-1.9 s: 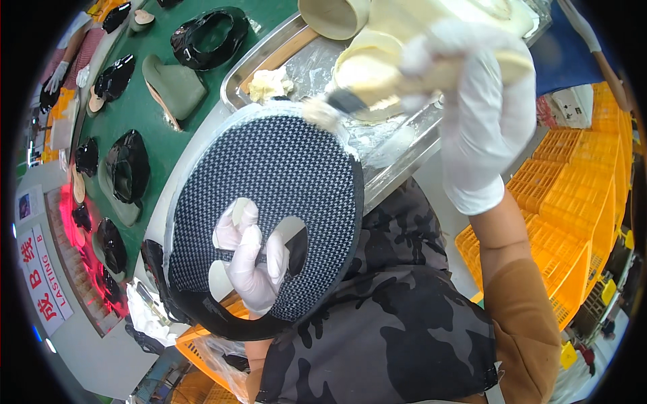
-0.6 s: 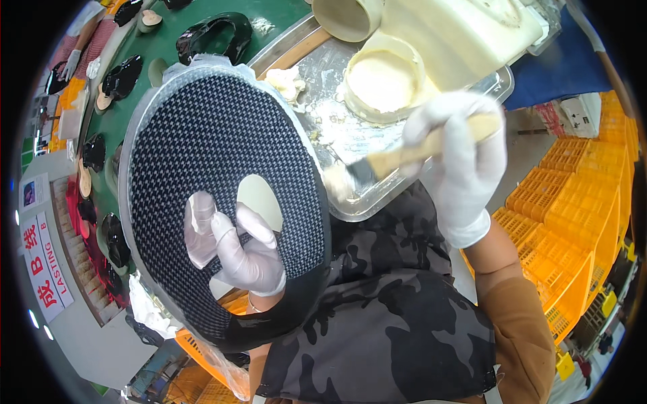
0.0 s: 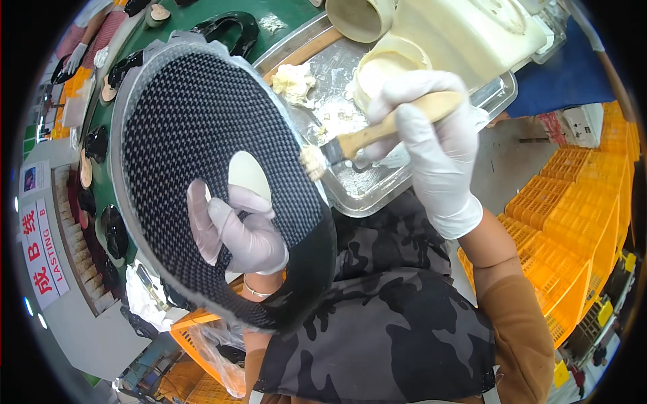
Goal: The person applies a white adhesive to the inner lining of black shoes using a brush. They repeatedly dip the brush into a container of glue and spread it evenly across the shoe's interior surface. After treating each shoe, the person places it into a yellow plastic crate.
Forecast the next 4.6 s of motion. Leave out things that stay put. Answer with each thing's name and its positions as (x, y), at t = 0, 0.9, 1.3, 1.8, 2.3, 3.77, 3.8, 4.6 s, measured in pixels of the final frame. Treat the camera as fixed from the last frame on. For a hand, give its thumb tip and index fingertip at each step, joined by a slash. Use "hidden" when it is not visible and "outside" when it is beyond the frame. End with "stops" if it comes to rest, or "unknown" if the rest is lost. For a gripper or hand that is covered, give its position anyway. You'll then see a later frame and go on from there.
wooden-handled glue brush: (379, 132) (303, 213) (377, 156) (369, 174) (355, 165) (421, 110) stops
black mesh-lined shoe upper: (220, 187) (132, 142) (152, 216) (179, 268) (188, 271) (208, 166) (206, 168) (250, 208)
left hand: (216, 203)/(192, 185) (133, 168)/(141, 131) (189, 275)/(172, 171) (233, 286)/(185, 188) (245, 294)/(183, 201) (193, 194)/(234, 150) (189, 197)/(223, 149) (260, 150)/(283, 136)
right hand: (409, 105)/(400, 92) (299, 201)/(293, 192) (352, 190)/(362, 115) (352, 197)/(359, 130) (338, 188)/(343, 141) (473, 118)/(481, 99) (483, 121)/(494, 100) (356, 166)/(321, 174)

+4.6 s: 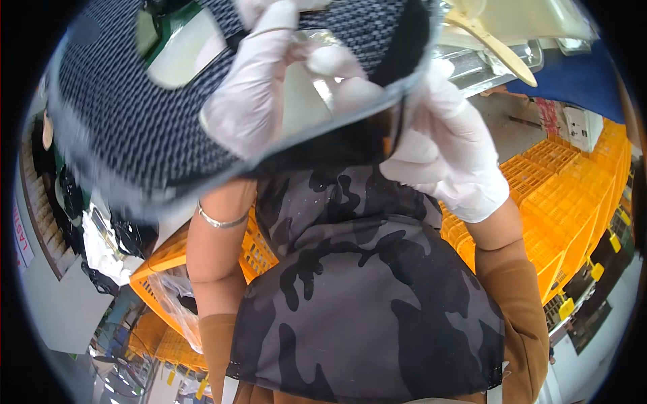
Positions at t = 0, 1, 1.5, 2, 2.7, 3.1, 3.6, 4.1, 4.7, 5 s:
black mesh-lined shoe upper: (133, 232) (133, 232) (133, 232) (133, 232) (133, 232) (133, 232) (133, 232) (133, 232) (133, 232) (127, 198)
small white rag: hidden hidden hidden hidden (297, 208) (384, 185) (320, 207) (540, 95) hidden hidden
left hand: (275, 10)/outside (220, 15)/(218, 7) (227, 10)/(226, 3) (241, 1)/outside (291, 225)/(287, 201) (296, 229)/(280, 196) (284, 233)/(274, 199) (277, 216)/(272, 195) (151, 237)/(131, 226) (130, 219)/(112, 208)

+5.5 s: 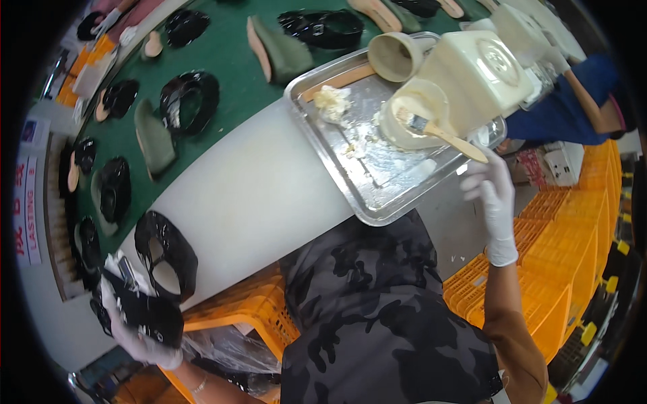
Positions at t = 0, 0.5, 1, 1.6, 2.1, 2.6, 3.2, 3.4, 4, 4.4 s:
wooden-handled glue brush: (443, 135) (446, 115) (459, 120) (419, 108) (460, 110) (463, 117) (462, 114) (456, 160) (465, 165) (463, 162)
black mesh-lined shoe upper: (147, 313) (169, 247) (307, 212) (356, 234) (335, 218) (314, 206) (306, 204) (284, 204) (297, 186) (320, 158)
left hand: (138, 311)/(112, 297) (130, 269)/(168, 236) (303, 213)/(312, 186) (369, 217)/(373, 203) (346, 215)/(349, 192) (321, 205)/(307, 168) (317, 207)/(300, 187) (293, 206)/(268, 191) (307, 178)/(296, 171) (335, 157)/(318, 135)
right hand: (480, 174)/(481, 149) (459, 125)/(457, 110) (472, 115)/(463, 105) (424, 102)/(414, 84) (467, 111)/(461, 103) (486, 109)/(472, 100) (492, 103)/(480, 95) (484, 141)/(469, 137) (485, 136)/(474, 133) (478, 132)/(471, 124)

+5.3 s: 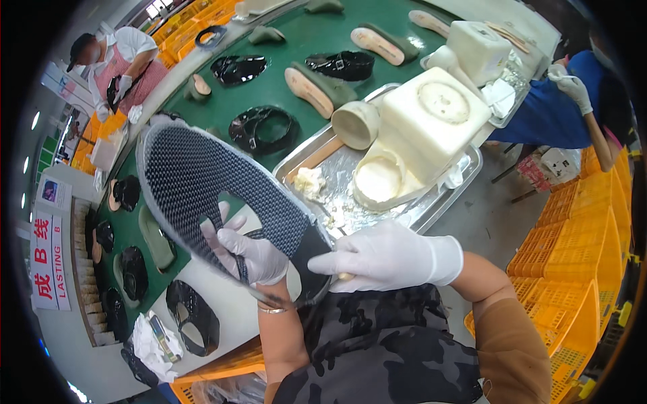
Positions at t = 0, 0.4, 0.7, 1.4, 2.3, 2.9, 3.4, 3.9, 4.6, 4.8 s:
wooden-handled glue brush: (344, 274) (348, 248) (354, 215) (363, 246) (362, 244) (405, 187) (405, 195) stops
black mesh-lined shoe upper: (235, 212) (210, 219) (208, 302) (207, 312) (205, 322) (236, 243) (259, 236) (237, 272) (366, 61) (385, 37)
left hand: (219, 234)/(200, 217) (208, 256)/(230, 205) (243, 302)/(238, 231) (224, 319)/(218, 237) (239, 322)/(227, 251) (233, 257)/(255, 222) (247, 249)/(285, 218) (283, 270)/(291, 252) (280, 197)/(272, 181) (278, 203)/(269, 187)
right hand: (342, 286)/(319, 263) (340, 253)/(326, 240) (350, 232)/(353, 205) (351, 257)/(353, 232) (358, 247)/(361, 229) (419, 195)/(427, 185) (451, 221)/(455, 206) (333, 278)/(320, 295) (410, 16)/(411, 27) (402, 21)/(406, 25)

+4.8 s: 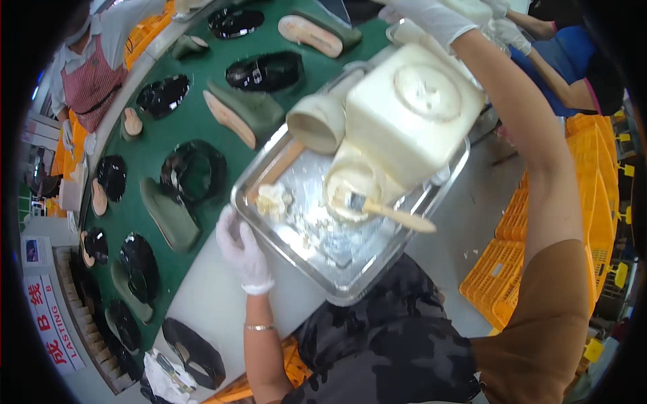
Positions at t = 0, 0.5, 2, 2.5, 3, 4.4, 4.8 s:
wooden-handled glue brush: (386, 212) (386, 212) (386, 210) (360, 237) (384, 218) (384, 243) (390, 233)
black mesh-lined shoe upper: (339, 10) (333, 2) (241, 112) stops
black mesh-lined shoe upper: (193, 352) (193, 352) (199, 331) (198, 336) (251, 311) (327, 307) (301, 304)
left hand: (243, 228)/(229, 212) (249, 232)/(240, 217) (191, 355)/(171, 344) (179, 361)/(166, 351) (231, 330)/(249, 318) (329, 303)/(342, 284) (306, 306)/(313, 286)
right hand: outside (355, 9)/(363, 4) (421, 208)/(417, 178) (383, 220)/(370, 215) (398, 202)/(384, 191) (354, 266)/(351, 251) (400, 218)/(385, 201)

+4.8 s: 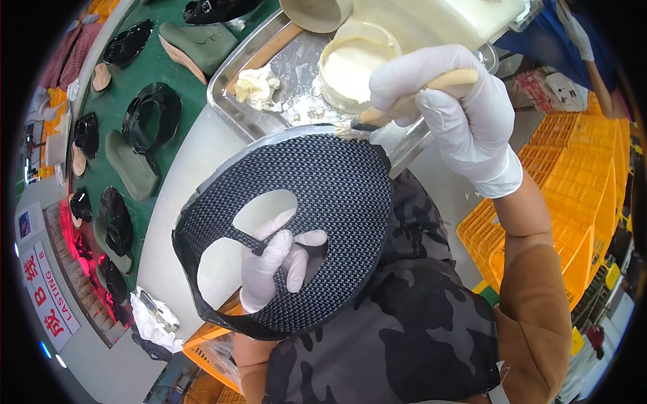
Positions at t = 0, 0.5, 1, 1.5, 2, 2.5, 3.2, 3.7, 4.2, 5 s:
wooden-handled glue brush: (404, 106) (418, 128) (407, 100) (383, 99) (367, 149) (367, 178) (398, 240) (405, 237) (344, 159) (393, 87)
black mesh-lined shoe upper: (283, 232) (262, 228) (260, 219) (234, 212) (192, 212) (181, 247) (199, 298) (198, 302) (185, 264) (224, 187)
left hand: (280, 235)/(290, 208) (255, 244)/(251, 216) (266, 247)/(238, 212) (248, 228)/(209, 206) (207, 224)/(170, 217) (215, 232)/(178, 247) (214, 268)/(195, 291) (219, 278)/(199, 299) (215, 261)/(177, 267) (205, 217)/(204, 174)
right hand: (419, 96)/(393, 73) (465, 105)/(430, 95) (459, 60)/(427, 45) (428, 56)/(408, 40) (383, 118)/(350, 100) (353, 175)/(355, 121) (522, 229)/(431, 159) (427, 240)/(408, 209) (333, 164)/(341, 130) (432, 99)/(428, 84)

